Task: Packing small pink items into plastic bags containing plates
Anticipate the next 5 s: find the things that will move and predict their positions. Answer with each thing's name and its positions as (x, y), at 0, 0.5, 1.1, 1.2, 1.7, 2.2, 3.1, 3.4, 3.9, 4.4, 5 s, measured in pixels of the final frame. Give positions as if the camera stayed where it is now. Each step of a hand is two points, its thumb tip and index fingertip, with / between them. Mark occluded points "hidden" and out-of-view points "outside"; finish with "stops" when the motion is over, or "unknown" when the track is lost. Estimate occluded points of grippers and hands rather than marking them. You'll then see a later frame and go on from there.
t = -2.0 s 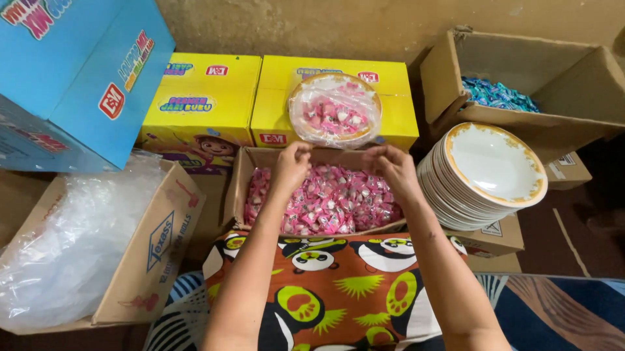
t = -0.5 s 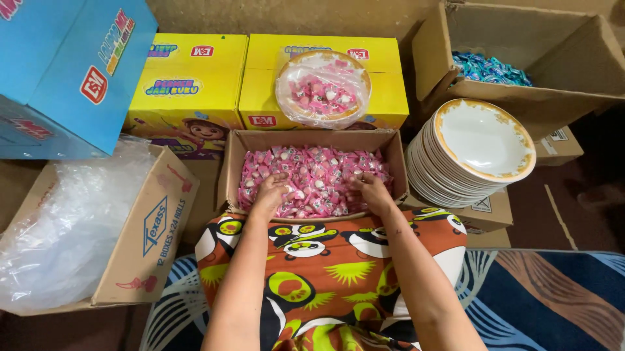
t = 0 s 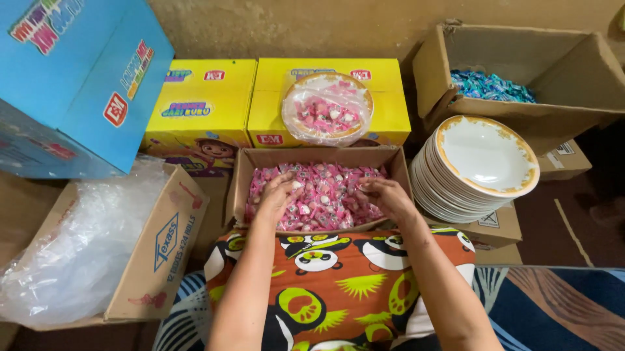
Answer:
handful of pink candies: hidden hidden hidden (296, 201) (297, 167) hidden hidden hidden hidden hidden hidden
handful of pink candies: hidden hidden hidden (358, 200) (363, 165) hidden hidden hidden hidden hidden hidden
handful of pink candies: hidden hidden hidden hidden hidden hidden hidden hidden (305, 196) (293, 187) (300, 177)
handful of pink candies: hidden hidden hidden hidden hidden hidden hidden hidden (354, 196) (356, 193) (358, 175)
left hand: (296, 185)/(292, 173) (292, 148)/(295, 138) (304, 213)/(306, 203) (302, 206)/(300, 200) (300, 170)/(303, 172) (294, 158)/(297, 153) (290, 192)/(293, 187) (301, 199)/(306, 183) (306, 203)/(308, 191) (294, 185)/(297, 176) (300, 174)/(302, 160)
right hand: (364, 184)/(360, 182) (365, 145)/(357, 142) (351, 204)/(349, 201) (352, 201)/(350, 202) (364, 160)/(361, 159) (313, 121)/(318, 125) (332, 120)/(323, 117) (363, 184)/(362, 181) (348, 196)/(344, 185) (358, 192)/(350, 177) (363, 170)/(354, 160)

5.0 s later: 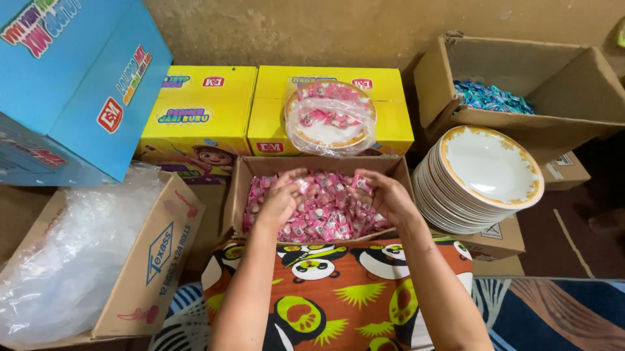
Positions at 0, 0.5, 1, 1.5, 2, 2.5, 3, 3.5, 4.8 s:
handful of pink candies: (300, 186) (307, 127) hidden hidden hidden hidden hidden hidden hidden
handful of pink candies: (361, 184) (353, 130) hidden hidden hidden hidden hidden hidden hidden
handful of pink candies: hidden hidden hidden (293, 202) (313, 152) hidden hidden hidden hidden
handful of pink candies: hidden hidden hidden (356, 196) (355, 161) hidden hidden hidden hidden
left hand: (300, 183)/(302, 169) (308, 135)/(312, 123) (308, 226)/(313, 214) (301, 211)/(305, 197) (317, 157)/(317, 145) (290, 168)/(300, 161) (294, 190)/(297, 191) (287, 181)/(288, 176) (316, 195)/(305, 181)
right hand: (366, 180)/(356, 169) (361, 132)/(355, 119) (346, 218)/(341, 210) (350, 199)/(348, 184) (354, 168)/(349, 149) (332, 146)/(319, 142) (349, 170)/(342, 168) (339, 118)/(330, 111) (362, 198)/(361, 183)

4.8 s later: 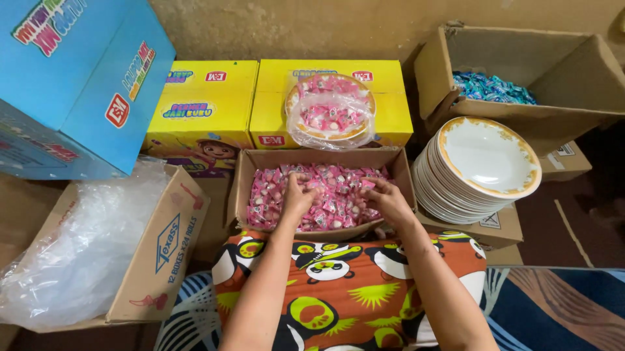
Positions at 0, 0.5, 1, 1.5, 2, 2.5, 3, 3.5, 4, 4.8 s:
handful of pink candies: hidden hidden hidden (294, 194) (312, 144) hidden hidden hidden hidden hidden
handful of pink candies: hidden hidden hidden (359, 192) (354, 142) hidden hidden hidden hidden hidden
handful of pink candies: hidden hidden hidden hidden hidden hidden (303, 197) (298, 184) (312, 115) hidden
handful of pink candies: hidden hidden hidden hidden hidden hidden (358, 194) (364, 184) (338, 116) hidden
left hand: (318, 190)/(307, 178) (304, 143)/(312, 139) (301, 221)/(304, 211) (297, 193)/(300, 185) (317, 146)/(315, 126) (304, 192)/(313, 180) (306, 202)/(316, 193) (303, 184)/(303, 175) (312, 136)/(312, 110) (316, 219)/(320, 213)
right hand: (362, 193)/(361, 179) (362, 138)/(352, 131) (348, 217)/(350, 210) (353, 190)/(353, 194) (345, 153)/(347, 157) (357, 185)/(353, 181) (350, 203)/(347, 193) (359, 183)/(356, 173) (340, 120)/(333, 109) (347, 214)/(344, 206)

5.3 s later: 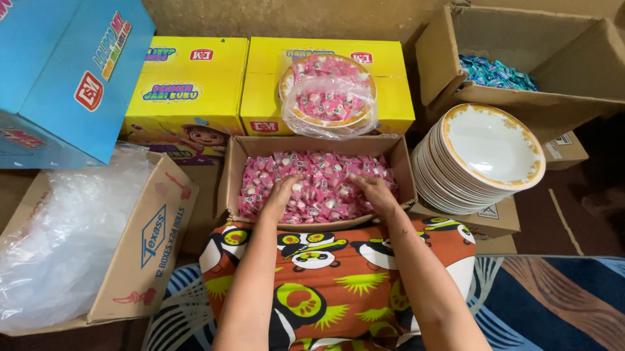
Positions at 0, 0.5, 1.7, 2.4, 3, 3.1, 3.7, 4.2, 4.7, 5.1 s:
handful of pink candies: (294, 185) (311, 163) hidden hidden hidden hidden hidden hidden hidden hidden
handful of pink candies: (356, 183) (364, 162) hidden hidden hidden hidden hidden hidden hidden hidden
handful of pink candies: hidden hidden hidden hidden hidden hidden (293, 186) (311, 162) hidden hidden
handful of pink candies: hidden hidden hidden hidden hidden hidden (356, 184) (361, 165) hidden hidden
left hand: (298, 175)/(303, 173) (312, 168)/(316, 148) (293, 199)/(298, 186) (291, 182)/(291, 170) (294, 152)/(307, 139) (290, 174)/(294, 167) (296, 189)/(305, 183) (309, 166)/(310, 146) (301, 165)/(303, 154) (295, 208)/(304, 198)
right hand: (352, 174)/(350, 179) (372, 151)/(364, 144) (353, 188)/(345, 180) (358, 182)/(354, 181) (360, 142)/(353, 134) (356, 163)/(352, 158) (351, 187)/(346, 183) (361, 159)/(359, 151) (369, 156)/(363, 152) (355, 205)/(352, 198)

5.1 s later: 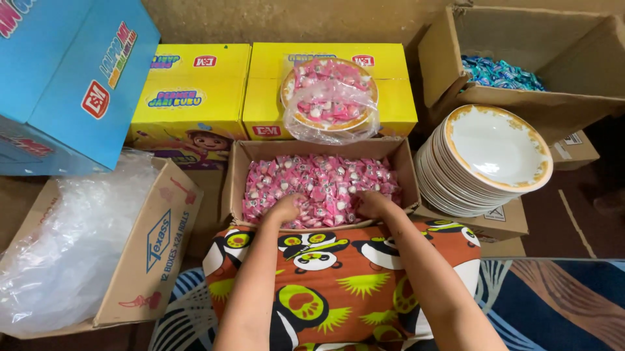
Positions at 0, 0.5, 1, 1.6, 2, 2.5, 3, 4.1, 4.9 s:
handful of pink candies: hidden (284, 188) (316, 109) hidden hidden hidden hidden hidden hidden
handful of pink candies: hidden (366, 186) (355, 111) hidden hidden hidden hidden hidden hidden
handful of pink candies: hidden hidden hidden hidden (284, 187) (307, 146) hidden hidden hidden
handful of pink candies: hidden hidden hidden hidden (362, 188) (356, 151) hidden hidden hidden
left hand: (297, 213)/(306, 202) (291, 182)/(292, 177) (320, 123)/(314, 94) (292, 221)/(297, 209) (291, 185)/(291, 184) (313, 152)/(316, 135) (298, 207)/(303, 193) (293, 193)/(295, 185) (300, 189)/(303, 175)
right hand: (358, 210)/(355, 203) (362, 188)/(359, 182) (352, 106)/(362, 93) (356, 212)/(352, 198) (361, 193)/(355, 183) (359, 157)/(356, 149) (363, 202)/(355, 190) (362, 188)/(361, 183) (321, 123)/(319, 123)

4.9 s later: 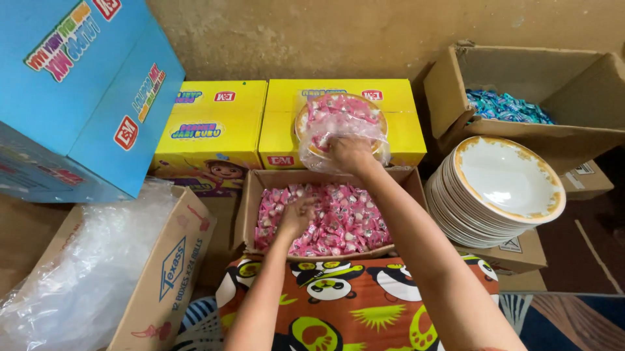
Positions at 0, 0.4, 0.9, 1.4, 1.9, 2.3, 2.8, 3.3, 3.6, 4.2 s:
handful of pink candies: hidden hidden hidden (300, 218) (334, 149) hidden hidden hidden hidden hidden
handful of pink candies: hidden hidden hidden (374, 215) (368, 150) hidden hidden hidden hidden hidden
left hand: (311, 216)/(314, 202) (308, 229)/(314, 221) (314, 244)/(314, 234) (307, 228)/(302, 207) (342, 159)/(335, 138) (316, 247)/(317, 228) (311, 238)/(315, 230) (319, 234)/(329, 229) (315, 228)/(322, 221) (311, 227)/(314, 214)
right hand: (331, 153)/(330, 153) (353, 174)/(341, 173) (365, 240)/(359, 235) (369, 213)/(367, 207) (354, 152)/(357, 141) (367, 239)/(366, 231) (366, 245)/(365, 242) (368, 238)/(366, 235) (367, 241)/(365, 239) (371, 238)/(372, 236)

